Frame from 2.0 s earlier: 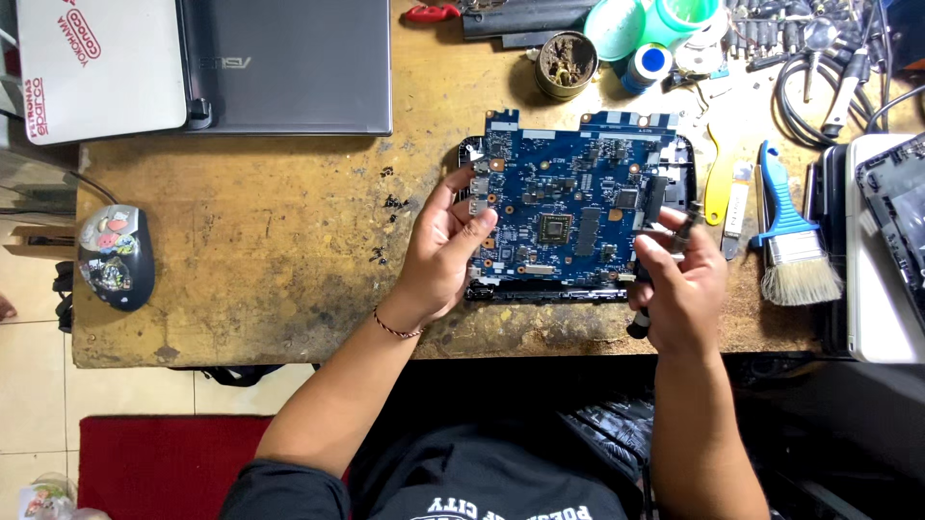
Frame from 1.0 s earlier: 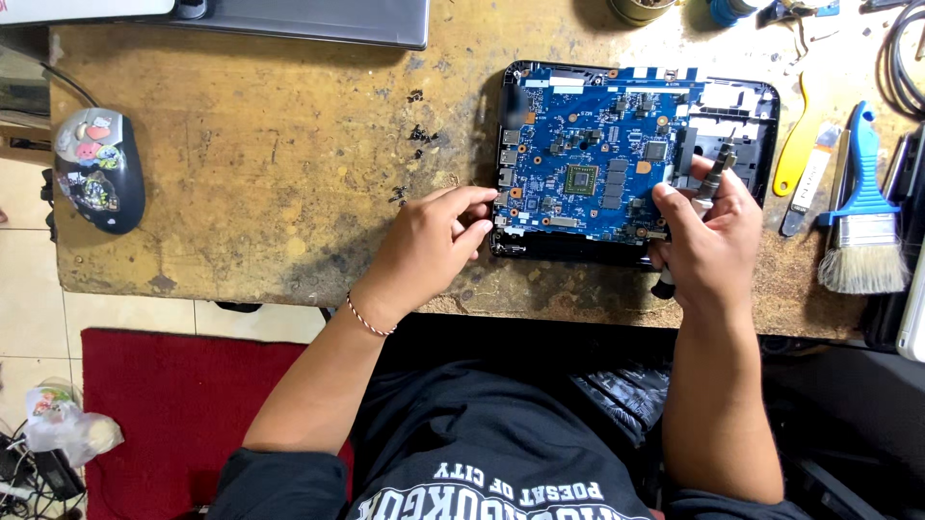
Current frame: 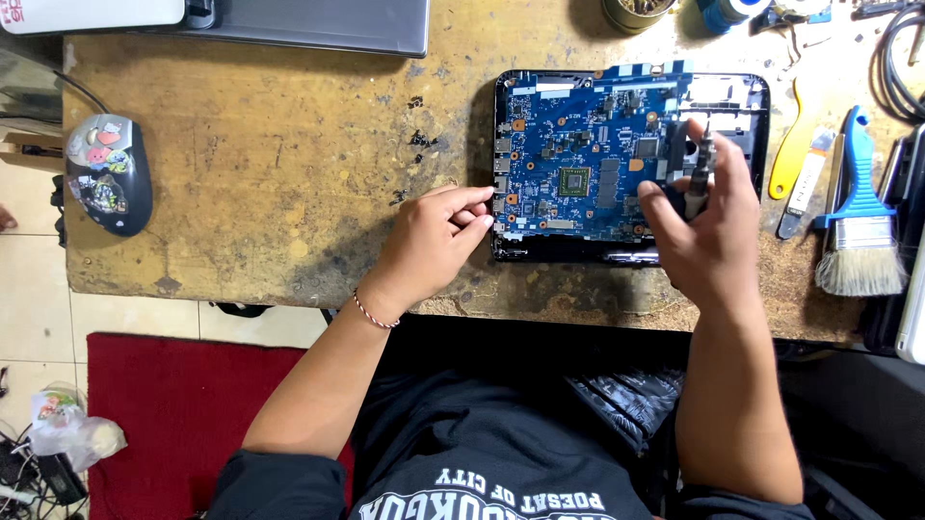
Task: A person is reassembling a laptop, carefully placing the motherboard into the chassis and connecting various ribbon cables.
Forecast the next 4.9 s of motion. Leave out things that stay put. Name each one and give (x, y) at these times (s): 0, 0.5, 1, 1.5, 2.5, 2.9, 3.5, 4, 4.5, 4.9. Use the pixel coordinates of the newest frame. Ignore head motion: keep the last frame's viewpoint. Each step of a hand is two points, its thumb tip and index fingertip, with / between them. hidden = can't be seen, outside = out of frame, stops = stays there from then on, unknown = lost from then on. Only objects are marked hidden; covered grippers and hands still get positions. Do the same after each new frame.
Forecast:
black and silver screwdriver: (698, 185) (688, 169) (685, 166) (687, 169) (675, 97) (774, 144) (729, 233) (806, 242) (797, 256) (770, 270)
left hand: (481, 220)/(491, 193) (485, 219)/(493, 190) (560, 249)/(568, 190) (567, 241)/(582, 183) (565, 247)/(580, 187) (546, 247)/(559, 181) (548, 249)/(549, 218) (546, 237)/(544, 221) stops
right hand: (647, 183)/(694, 119) (635, 190)/(665, 135) (633, 192)/(670, 134) (636, 190)/(665, 151) (635, 124)/(652, 98) (701, 146)/(719, 152) (691, 243)/(711, 210) (761, 242)/(781, 232) (759, 251)/(769, 241) (821, 194)/(835, 200)

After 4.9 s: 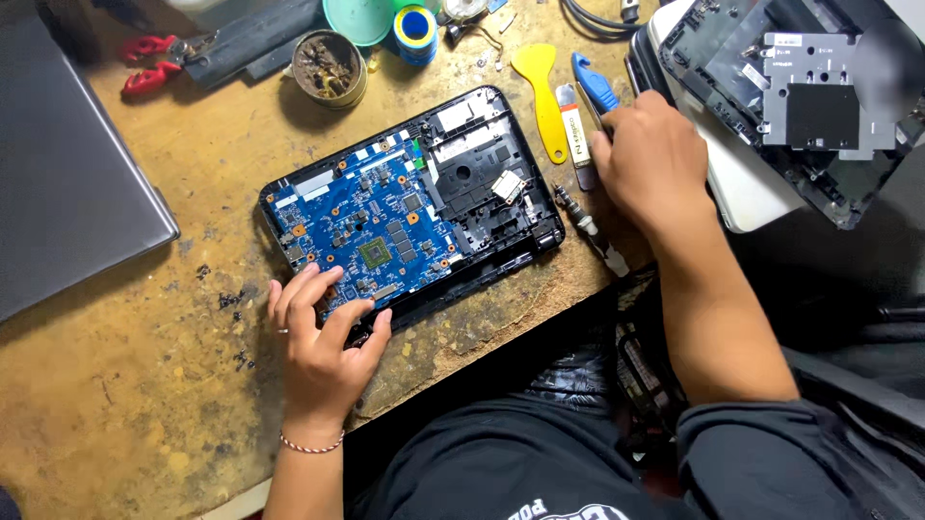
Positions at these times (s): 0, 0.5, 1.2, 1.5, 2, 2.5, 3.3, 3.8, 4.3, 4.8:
metal tweezers: (593, 116) (537, 176) (429, 292) (453, 284) (459, 293) (439, 300) (315, 277) (265, 270) (422, 205) (456, 208)
left hand: (383, 310)/(368, 311) (380, 312)/(358, 299) (371, 312)/(363, 316) (374, 316)/(362, 311) (350, 311)/(349, 301) (335, 279)/(329, 260) (327, 252)/(315, 205) (334, 241)/(321, 207) (398, 273)/(323, 199) (395, 275)/(330, 202)

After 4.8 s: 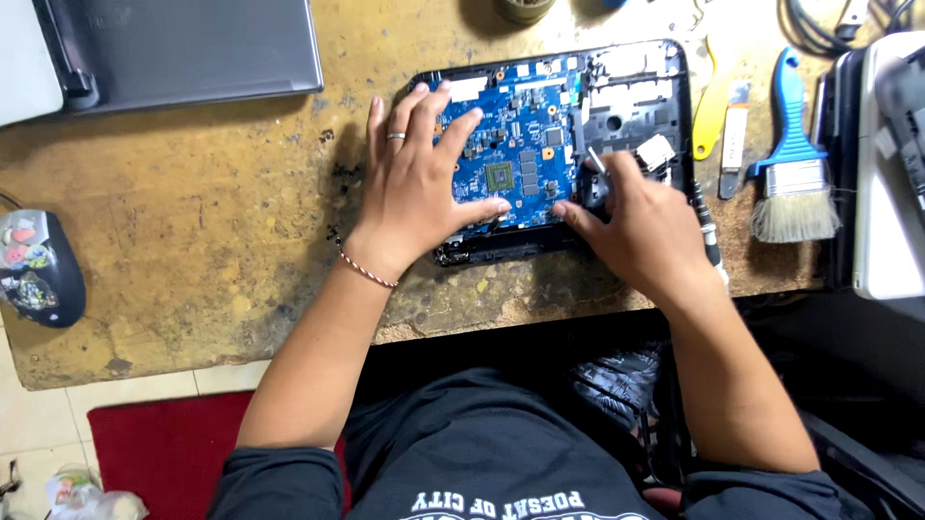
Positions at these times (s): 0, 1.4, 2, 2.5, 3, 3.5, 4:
metal tweezers: (598, 163) (696, 68) (762, 44) (739, 103) stops
left hand: (503, 210)/(475, 113) (505, 173)/(484, 76) (405, 232)/(410, 214) (404, 244)/(431, 217) (416, 273)/(434, 227) (446, 263)/(435, 240) (435, 266)/(430, 225)
right hand: (556, 213)/(602, 179) (666, 85)/(680, 63) (760, 54)/(777, 54) (522, 170)/(499, 162) (558, 190)/(516, 182) (572, 242)/(571, 225) (458, 262)/(459, 211)

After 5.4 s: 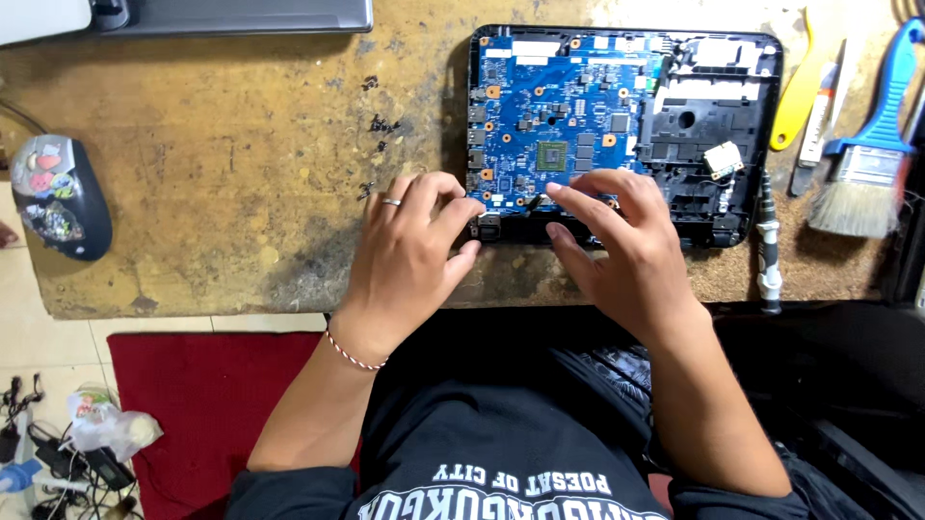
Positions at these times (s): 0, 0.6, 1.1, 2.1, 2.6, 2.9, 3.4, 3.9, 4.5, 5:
left hand: (473, 240)/(474, 209) (508, 243)/(506, 216) (522, 219)/(519, 217) (515, 244)/(523, 210) (510, 197)/(512, 197) (515, 200)/(513, 202) (522, 199)/(511, 206) (513, 197)/(515, 198) (514, 206)/(508, 207) (507, 213)/(521, 191)
right hand: (553, 225)/(551, 190) (542, 216)/(541, 219) (553, 216)/(544, 210) (560, 203)/(557, 202) (559, 206)/(553, 199) (565, 207)/(554, 202) (555, 206)/(558, 204) (545, 210)/(557, 207) (549, 209)/(557, 207) (537, 217)/(546, 196)

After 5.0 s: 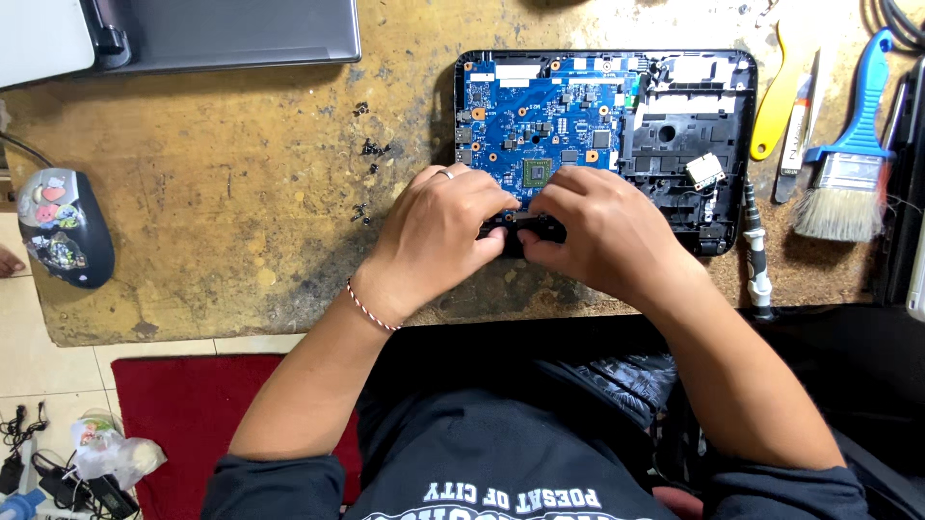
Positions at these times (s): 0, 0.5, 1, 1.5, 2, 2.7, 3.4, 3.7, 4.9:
left hand: (500, 230)/(512, 208) (489, 227)/(504, 206) (481, 219)/(498, 207) (481, 216)/(478, 223) (474, 244)/(472, 215) (514, 243)/(506, 224) (513, 242)/(503, 225) (491, 242)/(481, 239) (477, 207)/(485, 182)
right hand: (529, 232)/(537, 212) (522, 233)/(528, 202) (512, 228)/(520, 198) (503, 231)/(509, 204) (529, 219)/(539, 199) (540, 233)/(547, 220) (537, 238)/(544, 217) (529, 234)/(530, 227) (510, 230)/(507, 191)

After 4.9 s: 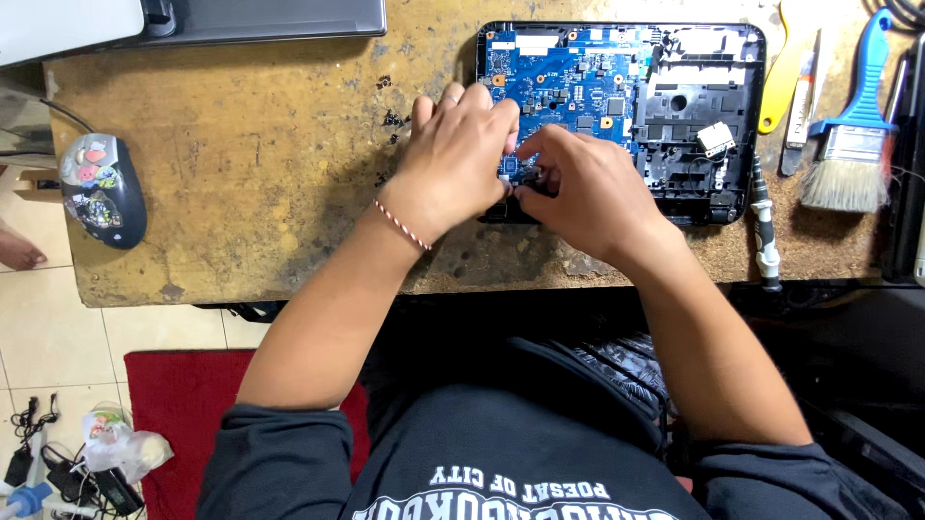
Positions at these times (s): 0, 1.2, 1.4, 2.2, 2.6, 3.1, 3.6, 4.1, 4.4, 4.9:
blue laptop motherboard: (564, 116) (564, 116) (562, 109) (584, 103) (574, 99) stops
black laptop chassis: (647, 124) (643, 123) (651, 118) (679, 104) (668, 107) (658, 113) stops
black ribbon cable: (529, 183) (548, 172) (548, 172) (548, 172) (548, 172) (548, 172) hidden hidden hidden hidden
left hand: (492, 179)/(501, 153) (499, 135)/(471, 104) (486, 117)/(479, 107) (500, 100)/(485, 84) (496, 119)/(478, 55) (492, 193)/(496, 190) (479, 210)/(496, 200) (496, 214)/(506, 193) (503, 224)/(515, 192) (509, 219)/(519, 187)
right hand: (525, 196)/(523, 159) (751, 88)/(757, 89) (773, 80)/(767, 84) (778, 66)/(822, 75) (742, 80)/(789, 73) (610, 153)/(630, 104) (533, 184)/(541, 188) (526, 193)/(539, 195) (540, 200)/(535, 194) (843, 38)/(861, 26)

